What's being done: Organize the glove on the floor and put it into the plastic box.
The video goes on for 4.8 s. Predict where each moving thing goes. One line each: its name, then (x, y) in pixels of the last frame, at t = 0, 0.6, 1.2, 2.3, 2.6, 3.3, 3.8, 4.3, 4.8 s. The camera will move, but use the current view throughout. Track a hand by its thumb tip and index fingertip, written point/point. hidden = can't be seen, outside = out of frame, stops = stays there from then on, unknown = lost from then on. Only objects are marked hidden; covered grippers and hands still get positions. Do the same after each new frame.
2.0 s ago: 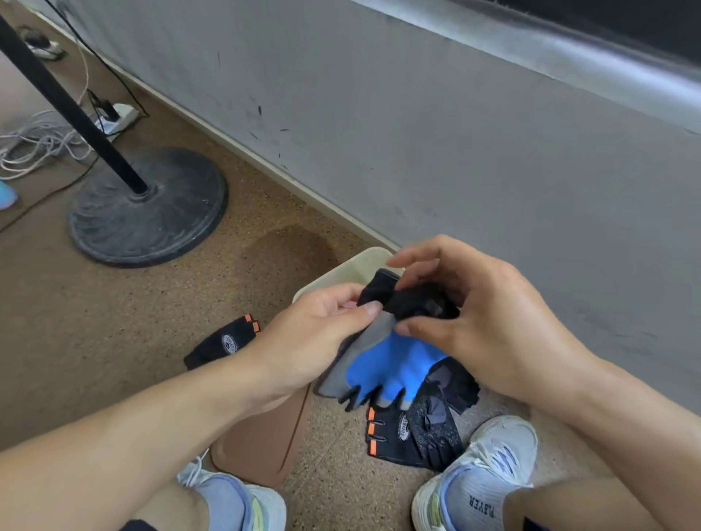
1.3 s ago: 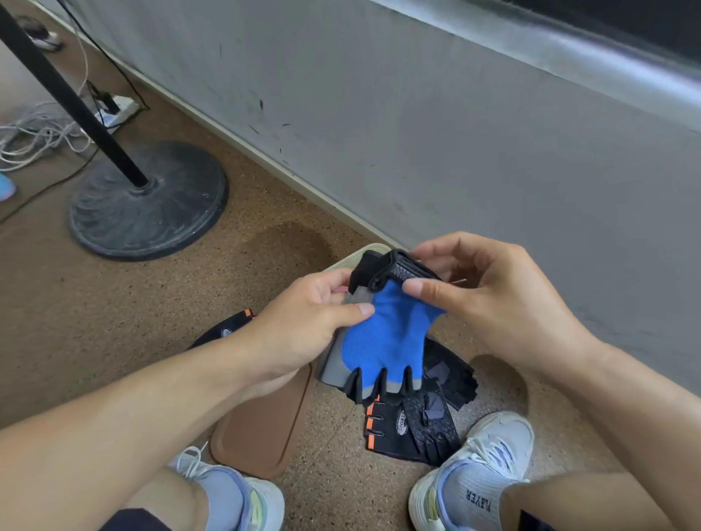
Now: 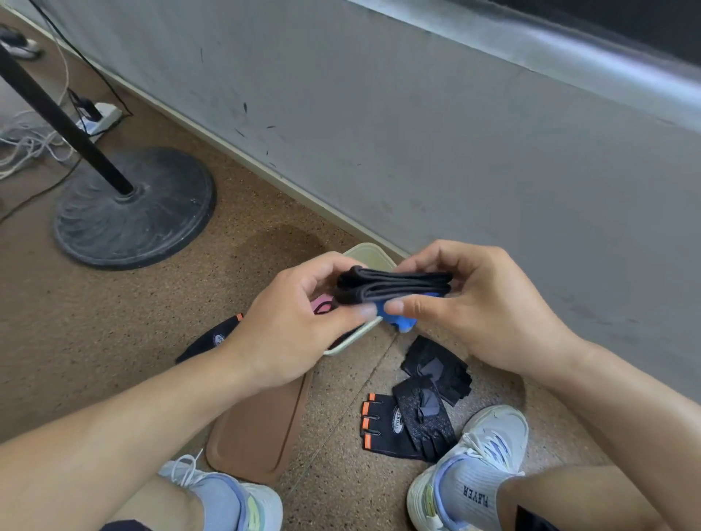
pair of blue fingerless gloves: (392, 296) (384, 348) (361, 306) (325, 302) (318, 306) (334, 313) stops
gray and black fingerless glove: (424, 414) (424, 414) (424, 414) (424, 414) (424, 414) (415, 410) (421, 414) (389, 346) (428, 275)
gray and black fingerless glove: (438, 367) (438, 367) (438, 367) (438, 367) (438, 367) (438, 367) (428, 348) (346, 321) (338, 255)
left hand: (376, 310)/(375, 289) (382, 307)/(381, 298) (311, 292)/(308, 251) (273, 351)/(290, 327) (291, 333)/(315, 307) (357, 359)/(370, 331) (348, 355)/(358, 328) (367, 322)/(349, 323) (314, 220)/(342, 229)
right hand: (386, 306)/(398, 282) (382, 315)/(395, 295) (376, 290)/(388, 287) (319, 333)/(314, 321) (350, 290)/(342, 284) (414, 417)/(439, 363) (414, 398)/(418, 390) (388, 347)/(392, 332) (412, 246)/(412, 241)

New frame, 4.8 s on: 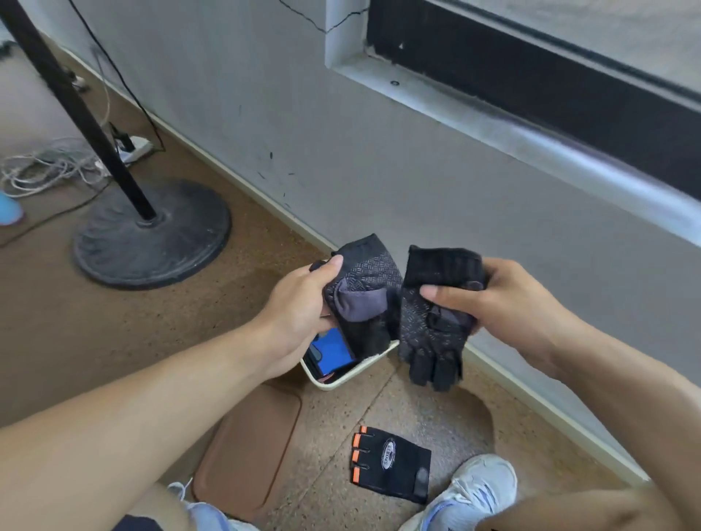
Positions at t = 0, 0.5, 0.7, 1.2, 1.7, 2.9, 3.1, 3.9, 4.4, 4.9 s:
gray and black fingerless glove: (440, 315) (425, 291) (372, 311) (381, 336) (382, 327) (380, 330) (377, 341) (365, 305) (335, 334) (335, 336)
gray and black fingerless glove: (363, 293) (359, 302) (360, 259) (428, 346) (378, 279) (390, 382) (404, 286) hidden hidden hidden
left hand: (339, 262)/(361, 272) (333, 270)/(354, 276) (338, 268)/(367, 278) (344, 259)/(398, 293) (374, 319)/(382, 301) (384, 351)/(385, 337) (380, 359)/(381, 354) (314, 368)/(315, 317) (300, 409)/(300, 374) (305, 428)/(304, 394)
right hand: (422, 291)/(422, 287) (391, 271)/(407, 272) (367, 310)/(360, 296) (391, 298)/(405, 290) (405, 303)/(413, 295) (401, 286)/(402, 288) (395, 323)/(388, 303) (374, 304)/(379, 300) (326, 355)/(319, 343) (313, 356)/(327, 341)

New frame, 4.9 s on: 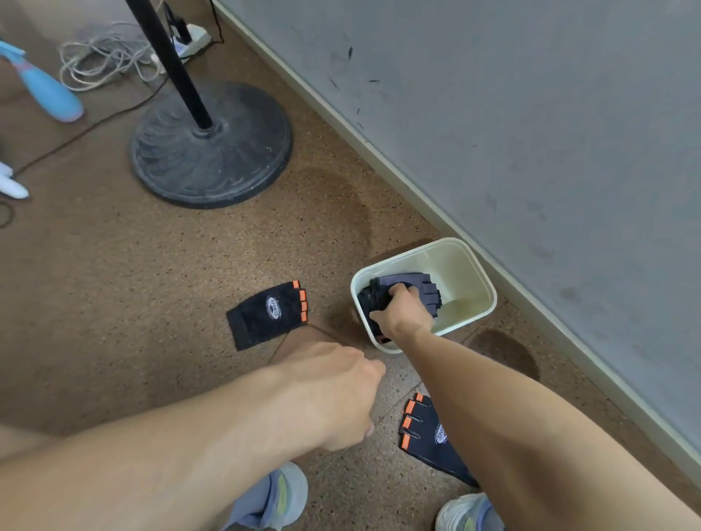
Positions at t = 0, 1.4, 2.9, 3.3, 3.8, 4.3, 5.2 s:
gray and black fingerless glove: (403, 296) (389, 310) stops
black glove with orange tips: (430, 438) (434, 433) (276, 318) (398, 282) (672, 383) (530, 339) (519, 266)
black glove with orange tips: (267, 313) (267, 313) (220, 284) (331, 282) (454, 234) (475, 227) (414, 337)
left hand: (374, 418)/(371, 370) (391, 415)/(393, 361) (215, 327)/(221, 316) (338, 222)/(337, 276) (451, 267)/(472, 240) (459, 248)/(493, 266) (406, 221)/(438, 219)
right hand: (374, 313)/(392, 297) (451, 432)/(453, 396) (267, 325)/(277, 323) (418, 305)/(408, 280) (654, 389)/(639, 336) (533, 366)/(552, 334) (600, 233)/(574, 237)

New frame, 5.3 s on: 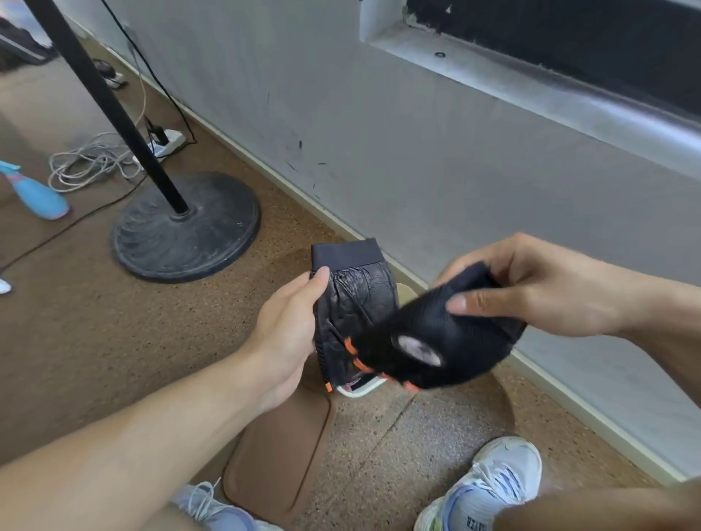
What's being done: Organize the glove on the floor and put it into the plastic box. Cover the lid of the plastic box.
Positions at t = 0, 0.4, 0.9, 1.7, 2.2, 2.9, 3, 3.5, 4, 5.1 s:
black glove with orange tips: (436, 342) (401, 348) (396, 356) (389, 338) (407, 314) (360, 339) stops
black glove with orange tips: (353, 307) (353, 407) (343, 420) hidden hidden hidden hidden hidden hidden hidden
brown plastic lid: (278, 451) (278, 451) (278, 451) (278, 451) (278, 451) (278, 451) (278, 451) (278, 451) (278, 451) (296, 367)
left hand: (329, 273)/(354, 272) (365, 291)/(404, 298) (383, 362)/(396, 323) (377, 341)/(370, 335) (331, 336)/(319, 290) (309, 364)/(303, 318) (306, 369)/(301, 323) (306, 385)/(304, 342) (314, 413)/(312, 387) (265, 368)/(266, 383)
right hand: (450, 306)/(434, 308) (391, 313)/(400, 293) (389, 298)/(366, 259) (407, 328)/(406, 316) (415, 313)/(421, 298) (335, 356)/(340, 341) (331, 359)/(334, 344) (332, 361)/(338, 341) (326, 351)/(322, 341) (309, 359)/(315, 352)

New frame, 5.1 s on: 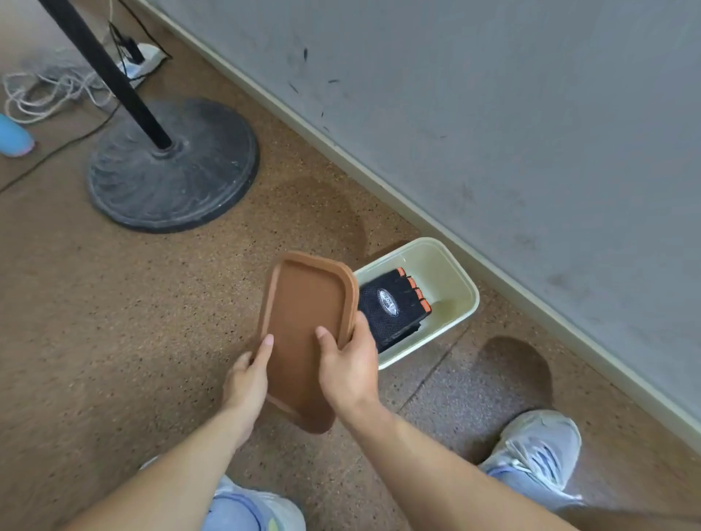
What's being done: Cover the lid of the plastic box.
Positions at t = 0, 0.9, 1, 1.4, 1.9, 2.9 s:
brown plastic lid: (307, 337) (402, 301) (408, 300) (487, 329) (482, 319) (477, 295)
cream plastic box: (414, 299) (399, 305) (406, 304) (480, 329) (484, 329) (471, 312)
left hand: (269, 335)/(272, 349) (357, 313)/(346, 318) (371, 311)/(350, 309) (434, 318)/(426, 305) (424, 302)/(407, 282) (422, 286)/(416, 236)
right hand: (322, 328)/(330, 320) (461, 266)/(466, 263) (471, 270)/(472, 268) (573, 327)/(562, 328) (563, 328)/(558, 332) (536, 326)/(527, 346)

